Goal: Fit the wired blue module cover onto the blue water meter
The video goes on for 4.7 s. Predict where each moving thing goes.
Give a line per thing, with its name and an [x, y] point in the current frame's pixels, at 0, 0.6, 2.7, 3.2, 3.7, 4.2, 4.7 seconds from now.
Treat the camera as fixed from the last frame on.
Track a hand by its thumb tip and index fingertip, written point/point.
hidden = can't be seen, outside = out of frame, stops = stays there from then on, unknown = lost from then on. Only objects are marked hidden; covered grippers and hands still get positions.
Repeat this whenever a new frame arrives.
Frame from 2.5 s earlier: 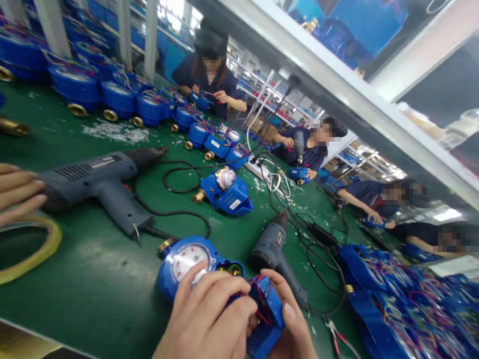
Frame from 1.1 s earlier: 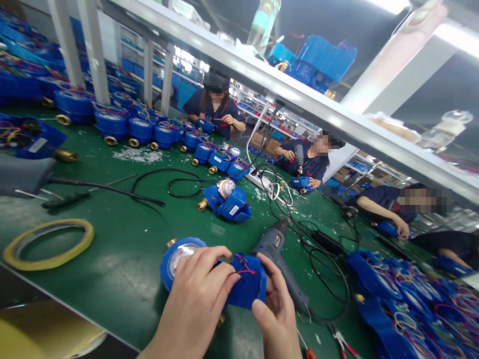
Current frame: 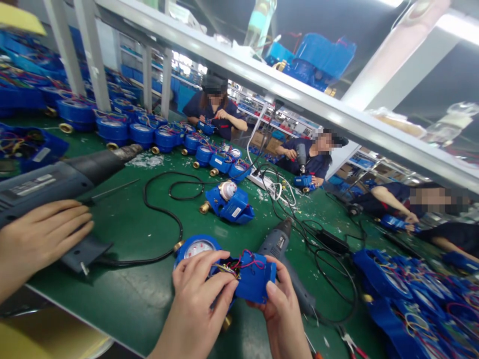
blue water meter with brass fittings: [205, 264] [205, 263] [216, 263] [216, 263] [216, 263] [212, 270] [206, 274]
wired blue module cover: [254, 277] [256, 281] hidden [213, 332] [213, 331] [186, 335] [162, 325]
right hand: [266, 278]/[266, 260] [267, 289]/[269, 262] unknown

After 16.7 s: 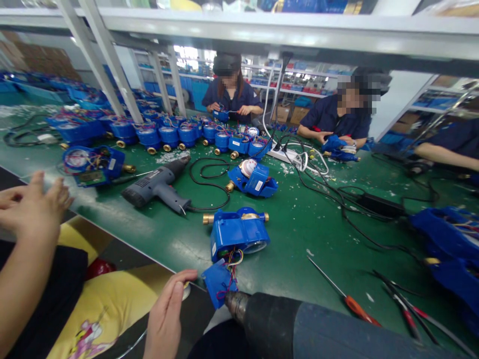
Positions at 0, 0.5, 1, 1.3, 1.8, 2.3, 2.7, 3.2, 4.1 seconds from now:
gray heat gun: hidden hidden [353, 289] [316, 246] [313, 241] stops
left hand: [186, 282]/[194, 278] [184, 283]/[194, 278] [210, 298]/[204, 268] [221, 301]/[209, 268] [223, 300]/[214, 274] [223, 301]/[214, 277] [223, 299]/[213, 276] [223, 299]/[211, 277] [228, 299]/[217, 277]

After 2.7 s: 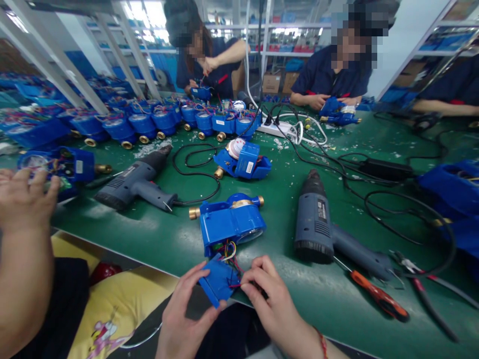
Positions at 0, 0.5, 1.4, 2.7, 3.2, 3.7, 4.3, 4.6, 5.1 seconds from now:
left hand: [220, 295]/[207, 273] [221, 296]/[206, 274] [225, 295]/[211, 275] [217, 290]/[207, 272] [220, 291]/[210, 276] [225, 295]/[205, 281] [221, 291]/[203, 277] [218, 291]/[202, 279] [224, 296]/[206, 283]
right hand: [248, 282]/[241, 293] [254, 278]/[250, 282] [232, 284]/[236, 289] [233, 293]/[234, 293] [237, 292]/[245, 291] [241, 281]/[248, 287] [241, 270]/[243, 280] [243, 269]/[245, 279] [244, 277]/[242, 283]

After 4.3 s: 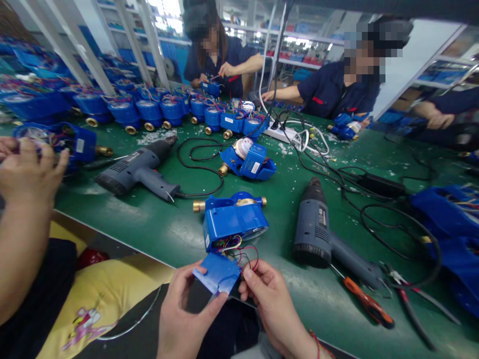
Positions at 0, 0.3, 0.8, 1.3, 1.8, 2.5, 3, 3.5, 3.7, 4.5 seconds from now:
left hand: [219, 286]/[202, 271] [216, 286]/[199, 272] [221, 291]/[204, 276] [218, 281]/[198, 270] [218, 282]/[200, 270] [217, 280]/[204, 269] [230, 288]/[207, 279] [222, 289]/[206, 277] stops
right hand: [244, 266]/[242, 277] [245, 266]/[244, 276] [243, 273]/[241, 279] [247, 269]/[242, 273] [243, 273]/[242, 280] [236, 277]/[243, 275] [249, 269]/[249, 275] [244, 272]/[246, 272] [245, 273]/[243, 270] [248, 274]/[242, 272]

